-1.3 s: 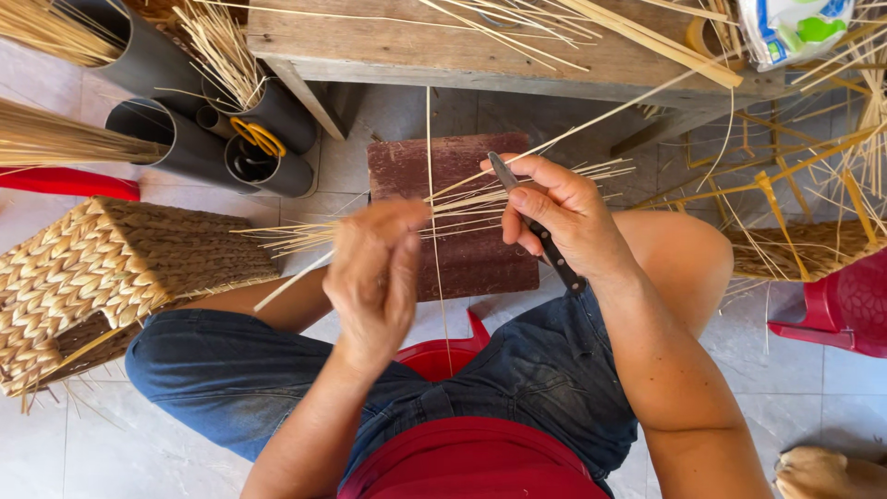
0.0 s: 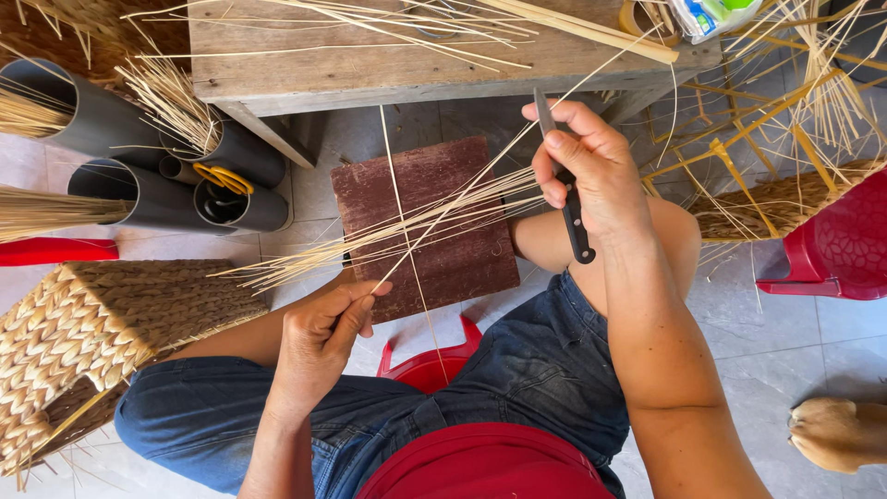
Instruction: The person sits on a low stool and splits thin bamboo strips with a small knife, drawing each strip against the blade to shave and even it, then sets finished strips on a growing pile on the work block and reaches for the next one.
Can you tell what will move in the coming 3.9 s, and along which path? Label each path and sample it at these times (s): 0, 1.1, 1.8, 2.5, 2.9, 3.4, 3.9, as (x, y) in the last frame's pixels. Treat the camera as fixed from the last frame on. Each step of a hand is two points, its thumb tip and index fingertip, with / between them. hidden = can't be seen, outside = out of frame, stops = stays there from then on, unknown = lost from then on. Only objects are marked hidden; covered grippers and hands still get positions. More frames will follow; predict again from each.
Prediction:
small black-handled knife: (564, 177) (487, 238) (588, 171) (501, 239) (496, 233) (566, 185) (636, 154)
thin bamboo strip: (452, 204) (434, 210) (436, 224) (408, 216) (431, 222) (427, 243) (404, 258)
left hand: (373, 299)/(386, 283) (393, 269)/(401, 250) (362, 295)/(367, 276) (379, 275)/(392, 261) (390, 284)/(405, 276) (362, 318)/(379, 311) (335, 325)/(352, 320)
right hand: (550, 133)/(531, 111) (454, 216)/(431, 194) (578, 123)/(566, 96) (473, 220)/(445, 182) (467, 208)/(440, 190) (551, 140)/(531, 114) (650, 95)/(645, 62)

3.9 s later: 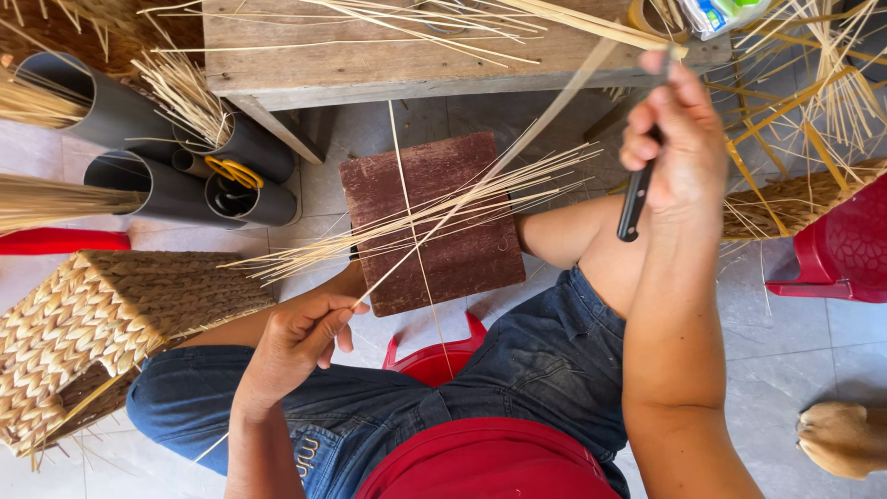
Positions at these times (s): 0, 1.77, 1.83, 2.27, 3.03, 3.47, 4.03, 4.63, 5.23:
small black-handled knife: (647, 146) hidden hidden (568, 109) (554, 138) (555, 173) (450, 310) (463, 325) (499, 374)
thin bamboo strip: hidden hidden hidden hidden hidden hidden (405, 192) (382, 285) (408, 354)
left hand: (347, 311)/(363, 307) (393, 273)/(392, 259) (397, 267)/(395, 255) (394, 208)/(391, 194) (385, 194)/(384, 182) (389, 192)/(389, 182) (393, 200)/(388, 197) (376, 299)/(373, 284) (376, 401)/(377, 389)

